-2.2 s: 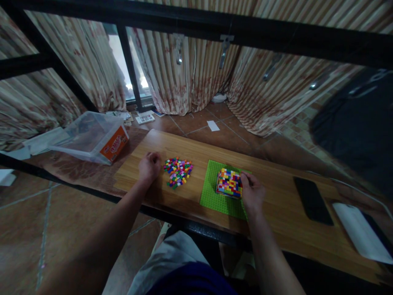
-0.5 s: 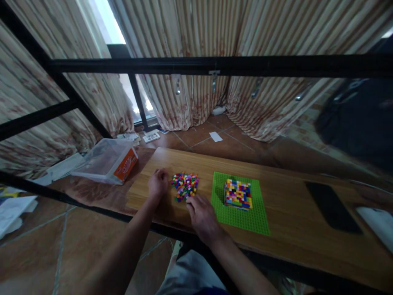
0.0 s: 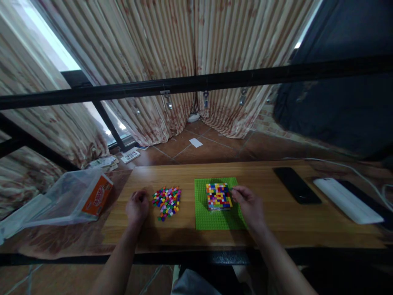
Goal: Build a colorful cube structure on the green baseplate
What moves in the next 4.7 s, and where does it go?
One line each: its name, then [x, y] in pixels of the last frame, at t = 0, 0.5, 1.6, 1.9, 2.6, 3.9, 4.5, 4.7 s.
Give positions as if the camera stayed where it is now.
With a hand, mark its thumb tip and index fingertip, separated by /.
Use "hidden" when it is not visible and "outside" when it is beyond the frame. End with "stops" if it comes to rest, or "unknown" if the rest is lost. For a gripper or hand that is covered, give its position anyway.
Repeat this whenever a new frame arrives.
small lilac brick: hidden hidden hidden hidden hidden [169, 203] [234, 200] [234, 195]
right hand: [233, 190]/[232, 190] [227, 189]/[228, 187] [230, 188]/[228, 184] [204, 196]/[197, 193] [182, 202]/[172, 194] [172, 203]/[169, 203] [233, 202]/[234, 198] [234, 196]/[232, 194]

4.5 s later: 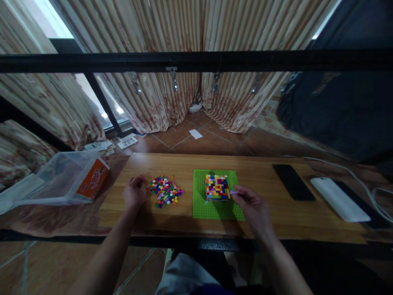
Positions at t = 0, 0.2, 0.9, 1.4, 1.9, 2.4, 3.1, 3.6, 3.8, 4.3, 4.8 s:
small lilac brick: [232, 192] [232, 187] [220, 180] [223, 181] hidden hidden hidden hidden hidden hidden hidden
small magenta brick: [182, 191] [182, 191] [182, 191] [182, 191] [182, 191] [182, 191] [197, 192] [228, 183] stops
right hand: [232, 194]/[232, 189] [232, 188]/[231, 186] [222, 183]/[220, 181] [220, 183]/[222, 176] [228, 183]/[231, 176] [187, 195]/[181, 193] [198, 195]/[195, 194] [228, 185]/[228, 184] [227, 185]/[227, 183] [226, 185]/[226, 182] [226, 184]/[229, 180]

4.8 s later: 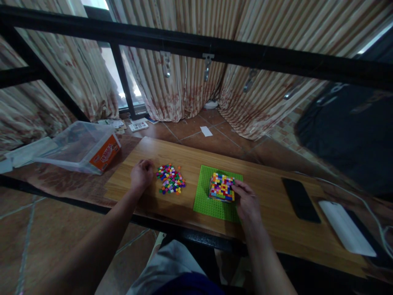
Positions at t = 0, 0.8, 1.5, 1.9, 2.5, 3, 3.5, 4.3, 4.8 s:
small dark green brick: hidden hidden [183, 188] [202, 197] [238, 185] [233, 181] [235, 182] hidden hidden
right hand: [232, 186]/[235, 182] [222, 189]/[221, 187] [184, 188]/[183, 190] [202, 200]/[201, 198] [238, 185]/[238, 185] [234, 184]/[236, 184] [239, 185]/[238, 186] [261, 205]/[257, 207] [261, 207]/[259, 211]

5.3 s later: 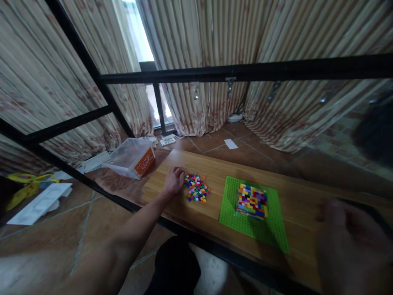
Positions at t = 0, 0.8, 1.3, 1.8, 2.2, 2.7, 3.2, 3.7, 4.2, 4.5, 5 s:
pile of small colorful bricks: [196, 188] [203, 196] [215, 202] [211, 185] stops
small orange brick: hidden [209, 179] [274, 185] [254, 192] [241, 192] [242, 193] [243, 192] hidden hidden hidden hidden
left hand: [183, 174]/[186, 174] [203, 178]/[208, 182] [220, 181]/[223, 187] [229, 180]/[233, 180] [234, 189]/[240, 187] [237, 194]/[240, 184] [240, 203]/[239, 185] [212, 182]/[218, 175] [217, 189]/[222, 187] [215, 188]/[220, 189] [218, 185]/[219, 187]
right hand: [308, 202]/[303, 206] [211, 179]/[207, 182] [274, 185]/[272, 184] [256, 192]/[252, 193] [244, 192]/[241, 192] [245, 193]/[243, 194] [248, 198]/[240, 193] [253, 197]/[245, 192] [259, 194]/[252, 191] stops

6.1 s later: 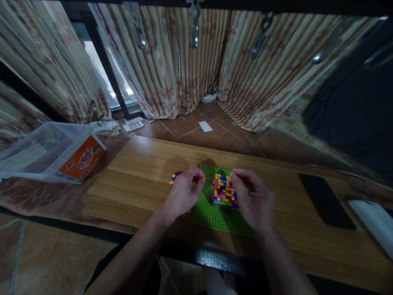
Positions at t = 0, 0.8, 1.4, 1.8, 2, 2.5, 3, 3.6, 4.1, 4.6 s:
small orange brick: [203, 178] [204, 177] [210, 181] [212, 182] [212, 182] [212, 182] [213, 184] [213, 183] [213, 182] [211, 180]
left hand: [204, 180]/[205, 182] [205, 180]/[207, 181] [211, 183]/[212, 185] [213, 183]/[214, 184] [213, 183]/[214, 184] [213, 183]/[214, 184] [212, 185]/[215, 186] [213, 185]/[215, 185] [213, 184]/[215, 185] [211, 180]/[214, 181]
right hand: [234, 177]/[230, 171] [228, 187]/[222, 184] [220, 187]/[218, 186] [221, 188]/[218, 189] [221, 188]/[219, 189] [226, 182]/[227, 179] [220, 182]/[224, 176] [221, 180]/[222, 175] [216, 181]/[221, 176] [230, 177]/[226, 172]

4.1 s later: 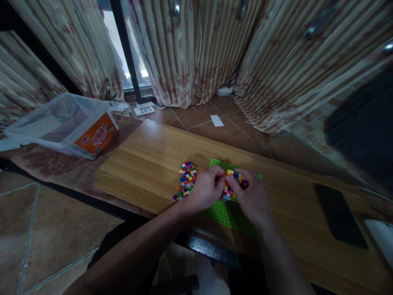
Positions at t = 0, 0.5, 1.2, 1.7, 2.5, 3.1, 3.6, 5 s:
small orange brick: [223, 177] [223, 174] [231, 176] [232, 176] [244, 183] [233, 184] hidden hidden
left hand: [224, 178]/[225, 180] [223, 174]/[225, 175] [235, 177]/[232, 183] [236, 176]/[231, 187] [227, 168]/[226, 173] [226, 173]/[223, 181] [225, 173]/[222, 181] [227, 172]/[229, 173]
right hand: [228, 176]/[232, 172] [244, 174]/[239, 169] [233, 181]/[227, 175] [233, 183]/[228, 174] [248, 186]/[242, 180] [235, 184]/[232, 183] [239, 182]/[238, 180] [237, 182]/[234, 176]

